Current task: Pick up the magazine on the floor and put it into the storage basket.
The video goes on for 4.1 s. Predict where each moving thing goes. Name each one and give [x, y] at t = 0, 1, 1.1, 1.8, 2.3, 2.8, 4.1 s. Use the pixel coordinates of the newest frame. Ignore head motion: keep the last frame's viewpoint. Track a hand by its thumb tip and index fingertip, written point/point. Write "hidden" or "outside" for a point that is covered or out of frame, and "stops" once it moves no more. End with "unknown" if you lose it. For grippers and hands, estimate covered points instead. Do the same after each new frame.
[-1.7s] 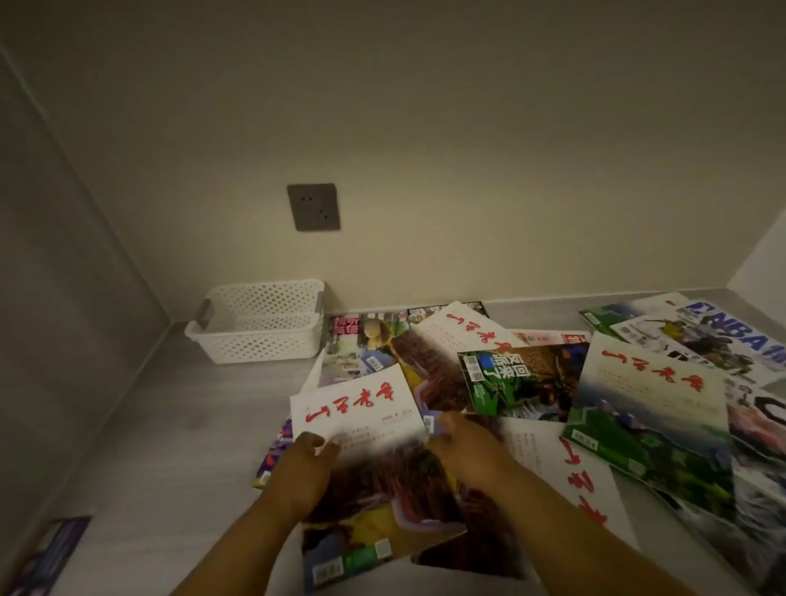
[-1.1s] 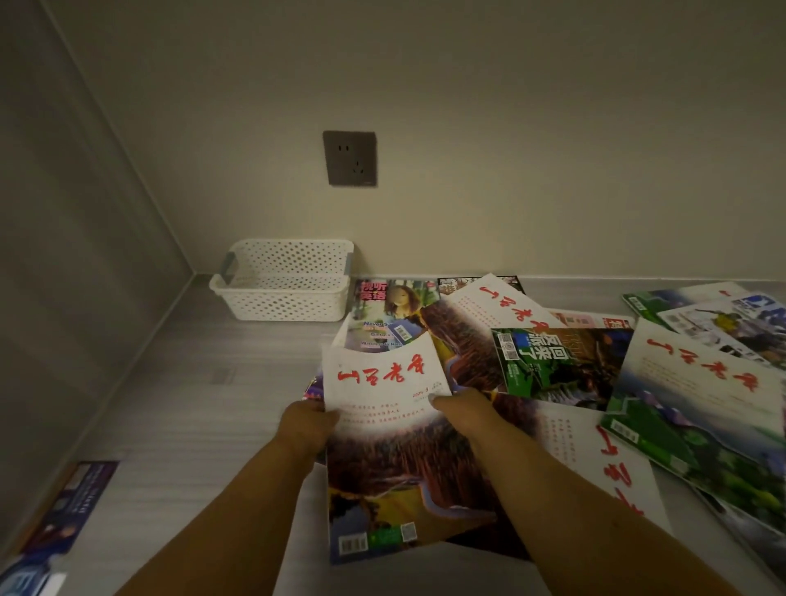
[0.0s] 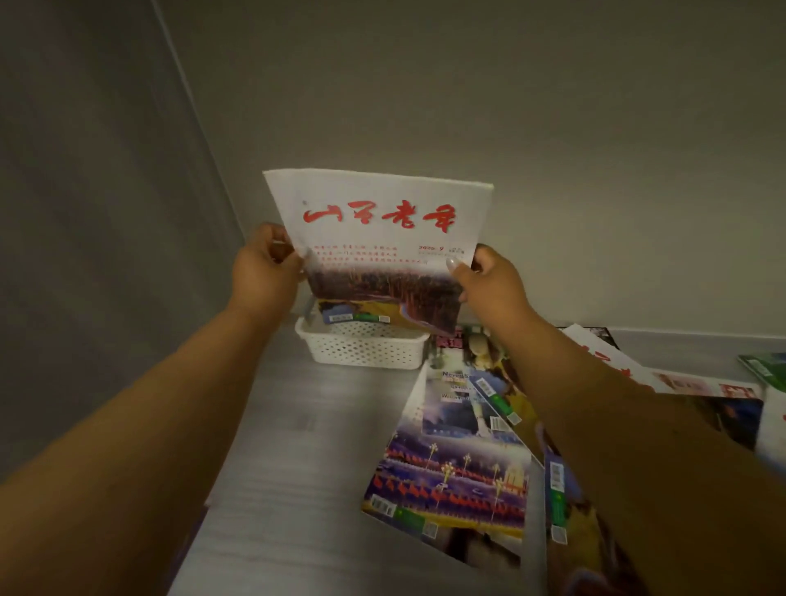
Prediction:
white magazine with red title and autumn forest cover: [381, 252] [368, 263] [371, 263] [363, 260] [363, 260] [363, 260] hidden
white magazine with red title and autumn forest cover: [602, 359] [602, 359] [602, 359] [602, 359] [550, 384] [560, 359] [369, 258]
left hand: [305, 250]/[298, 246] [316, 254]/[313, 258] [319, 253]/[317, 257] [402, 264]/[401, 262] [523, 360]/[507, 367] [534, 321]/[538, 323] [317, 263]/[316, 273]
right hand: [452, 255]/[452, 253] [416, 257]/[417, 268] [418, 259]/[422, 269] [479, 280]/[481, 297] [593, 337]/[585, 352] [591, 317]/[619, 331] [417, 267]/[414, 275]

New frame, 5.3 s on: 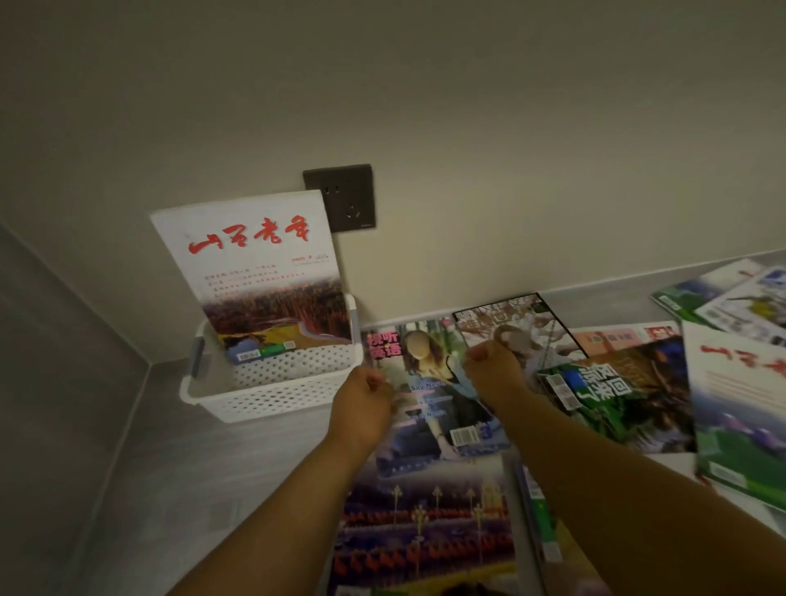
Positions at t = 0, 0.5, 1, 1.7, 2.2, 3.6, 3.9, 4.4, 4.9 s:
white magazine with red title and green lotus cover: [743, 412] [743, 412] outside [582, 349] [357, 248] [265, 280] [252, 279] stops
white magazine with red title and autumn forest cover: [559, 541] [559, 541] [559, 541] [559, 541] [559, 541] [559, 541] [559, 541] [559, 541] [612, 539]
left hand: [384, 381]/[389, 382] [554, 381]/[558, 386] [620, 387]/[622, 390] [547, 353]/[558, 327] [277, 263]/[291, 259] [225, 293]/[218, 296] [323, 316]/[326, 327] unknown
right hand: [467, 360]/[463, 356] [658, 381]/[661, 380] [723, 417]/[730, 414] [693, 318]/[668, 349] [448, 276]/[441, 295] [350, 297]/[355, 292] [389, 309]/[392, 320] [573, 407]/[563, 422] [673, 429]/[660, 453]

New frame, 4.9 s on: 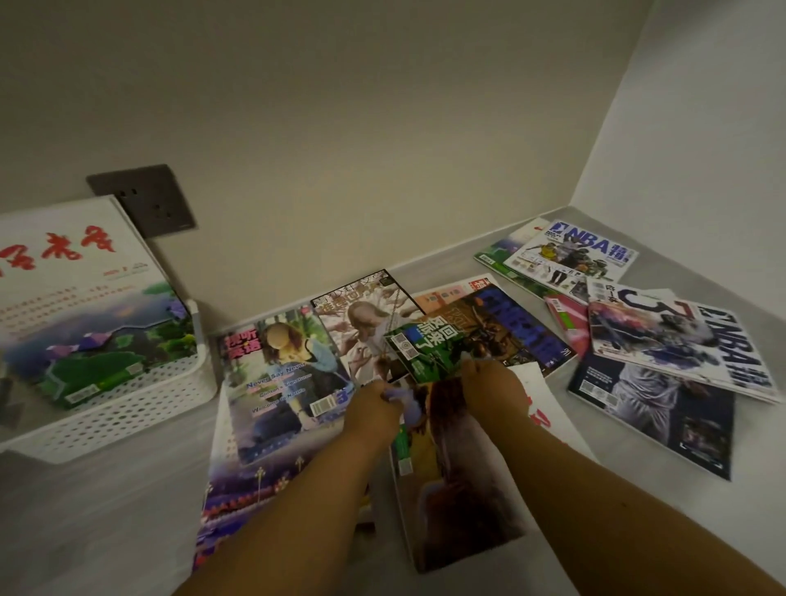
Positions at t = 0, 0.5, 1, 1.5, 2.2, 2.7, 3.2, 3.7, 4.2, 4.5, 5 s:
white magazine with red title and autumn forest cover: [479, 461] [377, 303] [203, 245] [113, 300] [110, 301] [96, 315] stops
NBA magazine with green and brown court cover: [479, 338] [479, 338] [479, 338] [479, 338] [479, 338] [479, 338] [479, 338] [471, 363] [473, 380] [463, 361] [329, 269]
left hand: [399, 397]/[398, 405] [272, 288]/[275, 297] [20, 313]/[36, 313] outside outside [163, 339]/[157, 341] [317, 356]/[318, 357] [416, 335]/[418, 337] [437, 339]/[419, 333] [436, 314]/[427, 314] [240, 295]/[236, 281]
right hand: [468, 351]/[471, 374] [407, 324]/[402, 350] [229, 265]/[221, 255] [138, 278]/[148, 283] [184, 304]/[196, 292] [285, 337]/[285, 337] [403, 366]/[421, 366] [489, 351]/[500, 349] [499, 339]/[510, 337] [521, 318]/[541, 325] [377, 264]/[381, 284]

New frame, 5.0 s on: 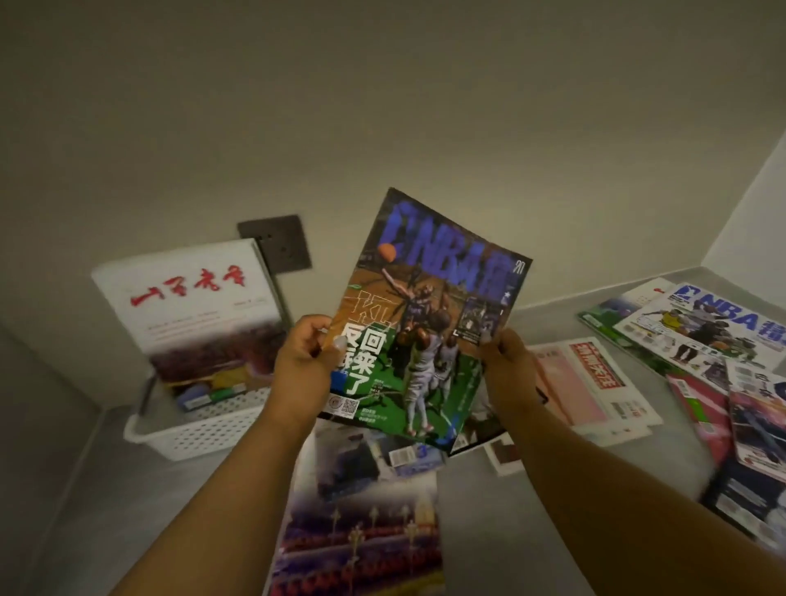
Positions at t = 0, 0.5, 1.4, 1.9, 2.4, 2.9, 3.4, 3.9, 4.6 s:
NBA magazine with green and brown court cover: [424, 320] [206, 275] [203, 329] [192, 335] stops
white and purple magazine with red flags cover: [362, 528] [362, 528] [362, 528] [362, 528] [362, 528] [340, 507] [355, 517] [321, 398] [184, 301]
small magazine with woman and pink title: [368, 455] [368, 455] [368, 455] [368, 455] [368, 455] [395, 383] [421, 406] [435, 395] [435, 395]
left hand: [343, 342]/[342, 330] [107, 321]/[109, 338] [145, 358]/[142, 369] [214, 360]/[213, 368] [288, 480]/[288, 489] [323, 416]/[319, 425] [296, 472]/[297, 464] [242, 381]/[250, 358] [85, 313]/[93, 317]
right hand: [476, 324]/[476, 344] [282, 281]/[286, 295] [273, 320]/[269, 317] [351, 348]/[351, 353] [403, 448]/[402, 455] [419, 453]/[422, 443] [441, 445]/[464, 437] [381, 387]/[378, 391] [249, 311]/[257, 319]

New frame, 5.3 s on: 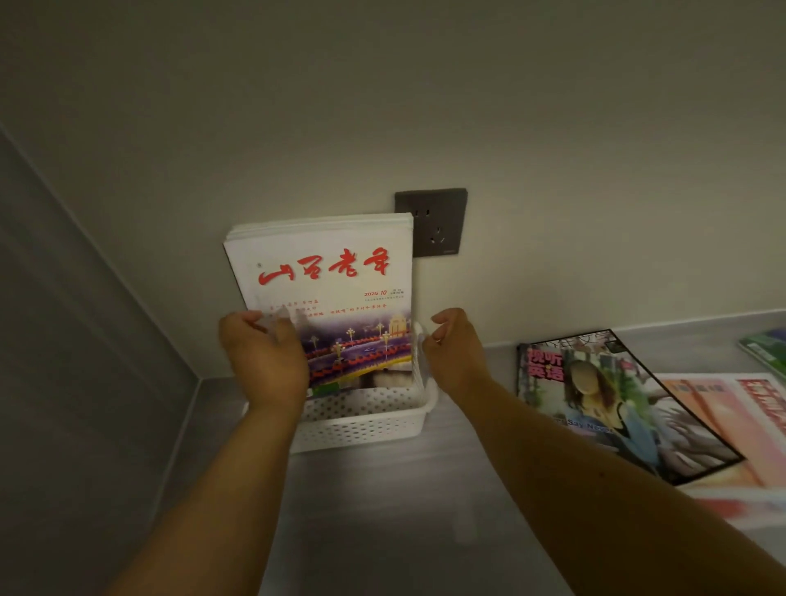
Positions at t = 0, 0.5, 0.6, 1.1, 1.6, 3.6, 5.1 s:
white NBA magazine with large 3: outside outside outside outside outside [775, 350] [339, 318]
left hand: [277, 306]/[261, 314] [511, 353]/[509, 360] [556, 369]/[559, 379] outside outside [701, 446]/[703, 450] [257, 324]/[258, 336]
right hand: [424, 336]/[434, 318] [566, 379]/[567, 378] [610, 393]/[607, 396] outside outside outside [416, 312]/[409, 318]

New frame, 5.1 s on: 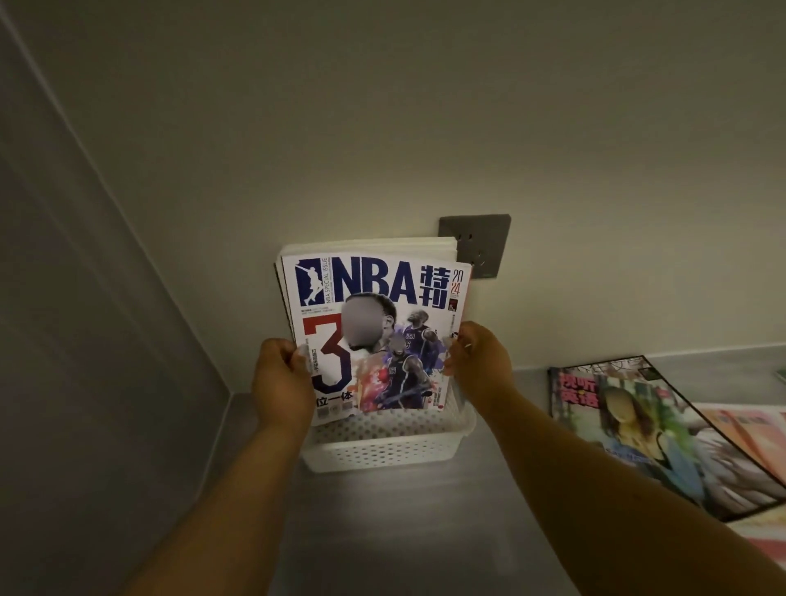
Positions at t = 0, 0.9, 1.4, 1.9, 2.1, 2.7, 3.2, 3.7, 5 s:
white NBA magazine with large 3: [372, 338] [348, 334] [348, 334] [348, 334] [348, 334] [348, 334] [348, 334] [348, 334] hidden
dark blue NBA magazine with Wolves player: outside outside outside outside outside outside outside [559, 323] [369, 339]
left hand: [299, 342]/[298, 354] [492, 383]/[497, 380] [780, 469]/outside outside outside outside outside [425, 356]/[415, 343] [299, 371]/[294, 375]
right hand: [454, 335]/[447, 340] [571, 364]/[584, 353] outside outside outside outside outside [633, 333]/[652, 367] [442, 338]/[454, 339]

